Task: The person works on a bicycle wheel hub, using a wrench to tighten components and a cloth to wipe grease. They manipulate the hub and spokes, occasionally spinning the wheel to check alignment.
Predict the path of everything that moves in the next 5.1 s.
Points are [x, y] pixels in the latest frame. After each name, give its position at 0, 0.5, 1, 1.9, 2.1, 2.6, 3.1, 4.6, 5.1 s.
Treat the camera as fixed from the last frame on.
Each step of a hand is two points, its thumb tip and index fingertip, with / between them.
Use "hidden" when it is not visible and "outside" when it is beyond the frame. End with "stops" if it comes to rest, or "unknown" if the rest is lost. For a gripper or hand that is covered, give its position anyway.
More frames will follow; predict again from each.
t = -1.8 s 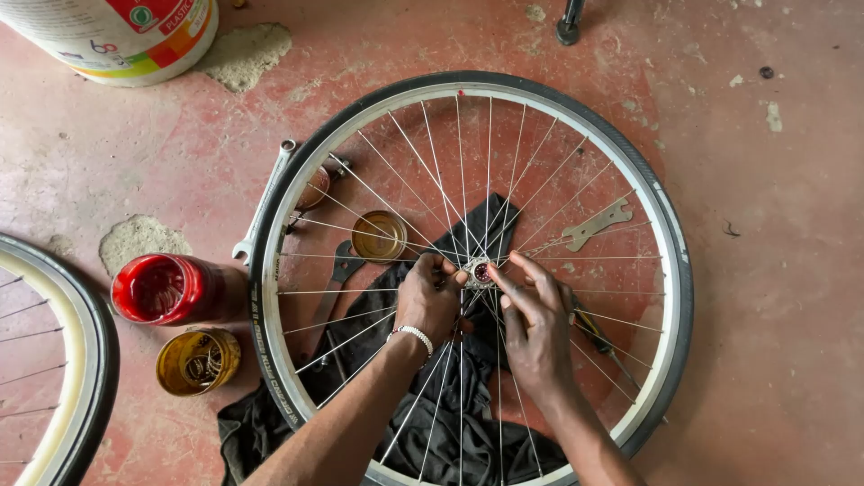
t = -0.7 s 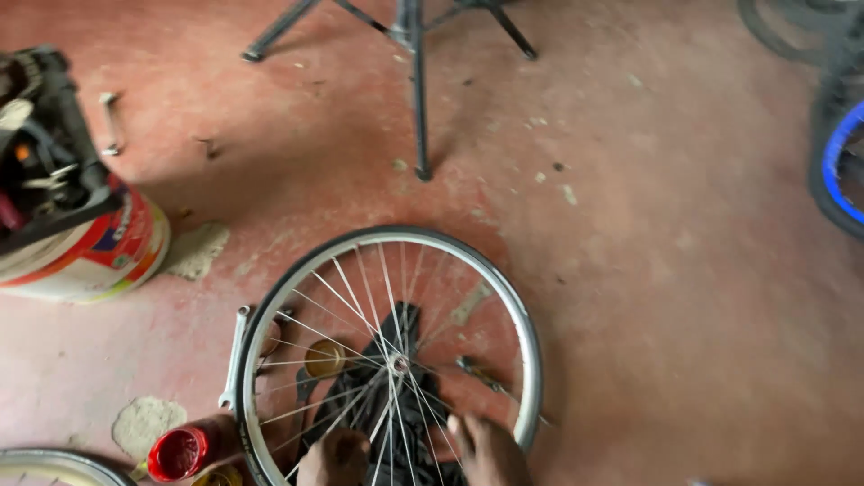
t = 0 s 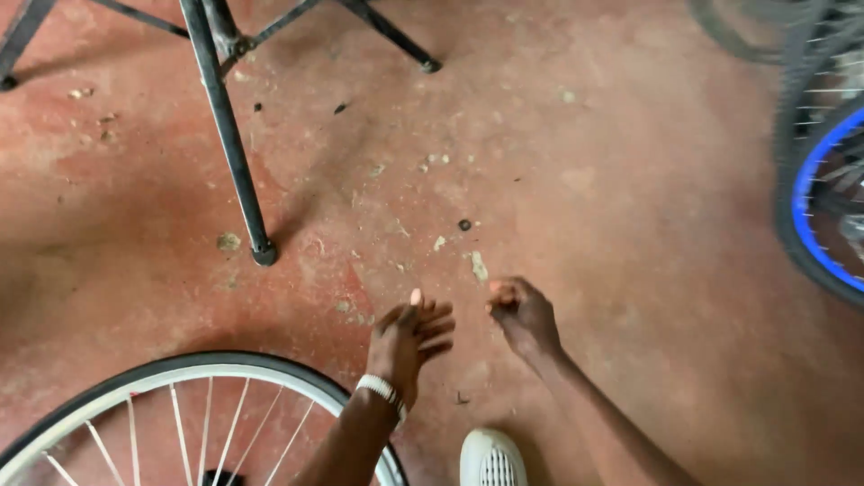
bicycle wheel with silver rim and black tire: [196, 439] [196, 439] [196, 439] [196, 439] [196, 439] [196, 439] outside outside outside
small black hub ring: [464, 225] [460, 225] [466, 218] [442, 263] [410, 280] outside outside outside outside
left hand: [414, 295]/[435, 307] [412, 237]/[437, 249] [398, 250]/[425, 259] [386, 236]/[419, 251] [329, 281]/[369, 294] outside outside outside unknown
right hand: [489, 310]/[493, 289] [464, 236]/[457, 210] [463, 238]/[464, 204] [449, 261]/[465, 236] [421, 278]/[426, 256] outside/[268, 447] outside outside outside

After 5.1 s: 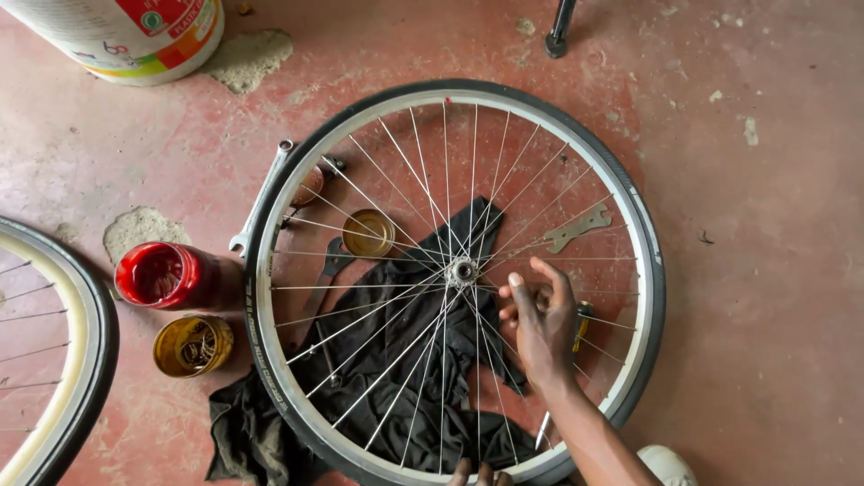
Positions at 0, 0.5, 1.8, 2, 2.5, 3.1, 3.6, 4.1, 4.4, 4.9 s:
silver combination wrench: [262, 197] [262, 197] [245, 173] [291, 147] [514, 267] [498, 273] [499, 266] [486, 276] [524, 271] [712, 312]
black wiping rag: hidden hidden [447, 400] [435, 411] [484, 429] stops
right hand: [512, 281]/[530, 258] [521, 323]/[504, 334] [434, 360]/[449, 363] [451, 333]/[463, 322] [513, 323]/[514, 330] [506, 320]/[506, 323] [502, 317]/[502, 331] [496, 320]/[500, 333] [525, 314]/[525, 323] [679, 335]/[686, 348]

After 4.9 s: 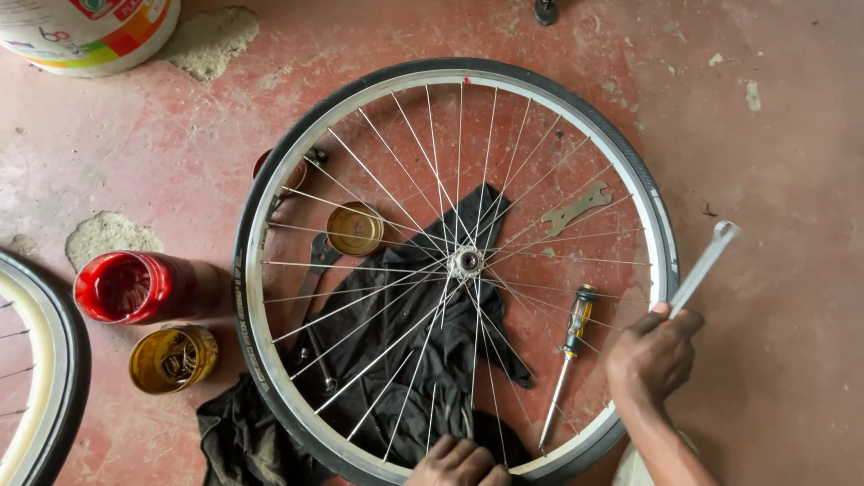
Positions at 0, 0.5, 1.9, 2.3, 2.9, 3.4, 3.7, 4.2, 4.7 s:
silver combination wrench: [695, 279] [697, 328] outside stops
black wiping rag: [489, 439] [488, 458] hidden hidden hidden hidden hidden hidden hidden
left hand: [502, 465]/[495, 468] [552, 443]/[560, 457] unknown
right hand: [663, 306]/[671, 319] [679, 349]/[693, 358] unknown

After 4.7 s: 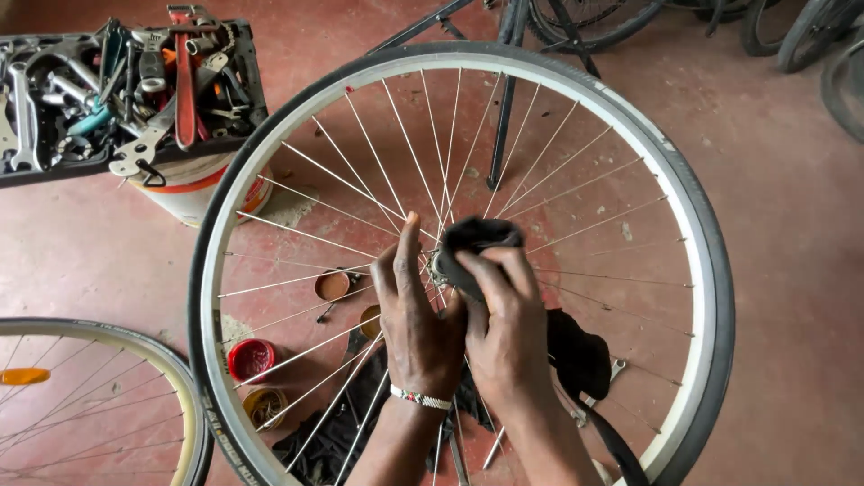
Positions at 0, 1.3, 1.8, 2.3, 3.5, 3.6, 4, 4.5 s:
bicycle wheel with silver rim and black tire: [452, 273] [436, 266] [334, 273] [345, 265] [381, 270] [382, 273] [397, 282] [403, 276]
black wiping rag: [483, 257] hidden [446, 288] [461, 318] [512, 289] [514, 288] [517, 251] [536, 257]
left hand: [455, 288]/[410, 216] [376, 270]/[350, 247] [394, 285]/[400, 282] [392, 287]/[399, 273] [430, 277]/[441, 281] [431, 284]/[442, 287] [430, 281]/[438, 285] [452, 288]/[467, 287]

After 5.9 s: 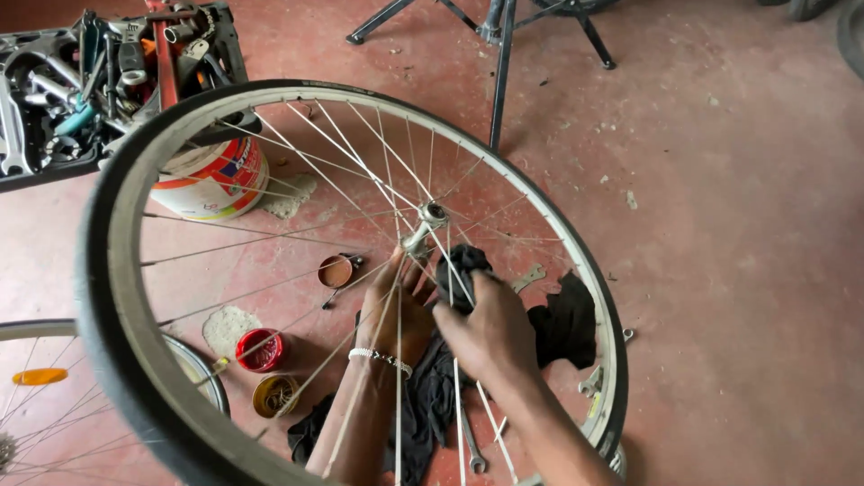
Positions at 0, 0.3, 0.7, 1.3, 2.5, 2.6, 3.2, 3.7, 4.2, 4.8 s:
bicycle wheel with silver rim and black tire: [385, 263] [428, 245] [441, 251] [430, 241] [417, 244] stops
black wiping rag: [470, 277] [477, 256] [472, 265] [496, 262] [470, 390] stops
dark metal axle rod: hidden hidden hidden hidden [356, 386] [355, 380] [359, 363] [364, 358] [362, 359] [376, 314]
left hand: [396, 253]/[409, 252] [409, 282]/[421, 275] [444, 379]/[461, 374] [419, 360]/[416, 357] [334, 385]/[327, 371] [334, 384]/[327, 376] [351, 394]/[343, 378] [330, 385]/[318, 391] [315, 389]/[309, 387] [351, 343]/[339, 339]
right hand: [433, 310]/[459, 295] [458, 271]/[469, 262] [458, 267]/[466, 264] [472, 267]/[479, 262] [369, 388]/[366, 384] [363, 388]/[363, 383] [359, 362]/[355, 377] [354, 360]/[356, 378] [353, 362]/[353, 378] [374, 305]/[373, 327]

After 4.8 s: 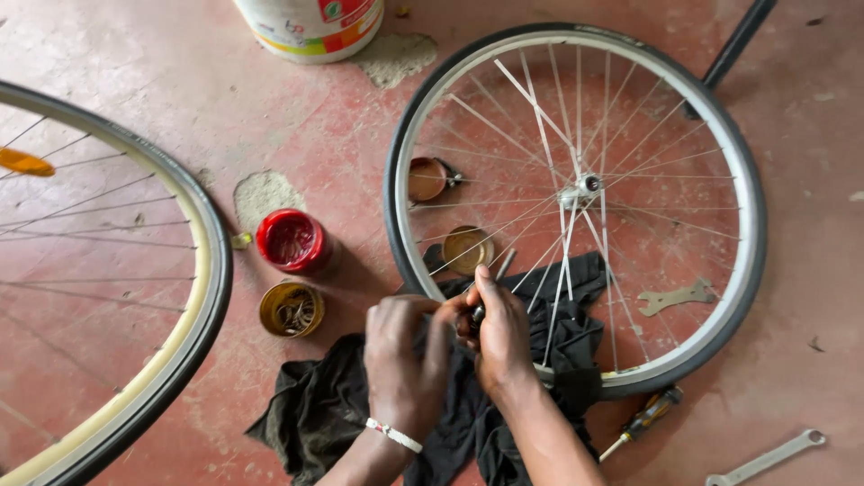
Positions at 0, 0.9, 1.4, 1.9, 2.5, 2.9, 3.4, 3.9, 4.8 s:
bicycle wheel with silver rim and black tire: [578, 200] [637, 180] outside [716, 249] [579, 202] [754, 37] [743, 67] [790, 117] [782, 146]
dark metal axle rod: [491, 286] outside hidden hidden hidden hidden hidden hidden hidden
left hand: [450, 322]/[434, 308] [498, 204]/[484, 222] unknown
right hand: [492, 271]/[479, 304] outside outside [737, 436]/[728, 464] outside unknown

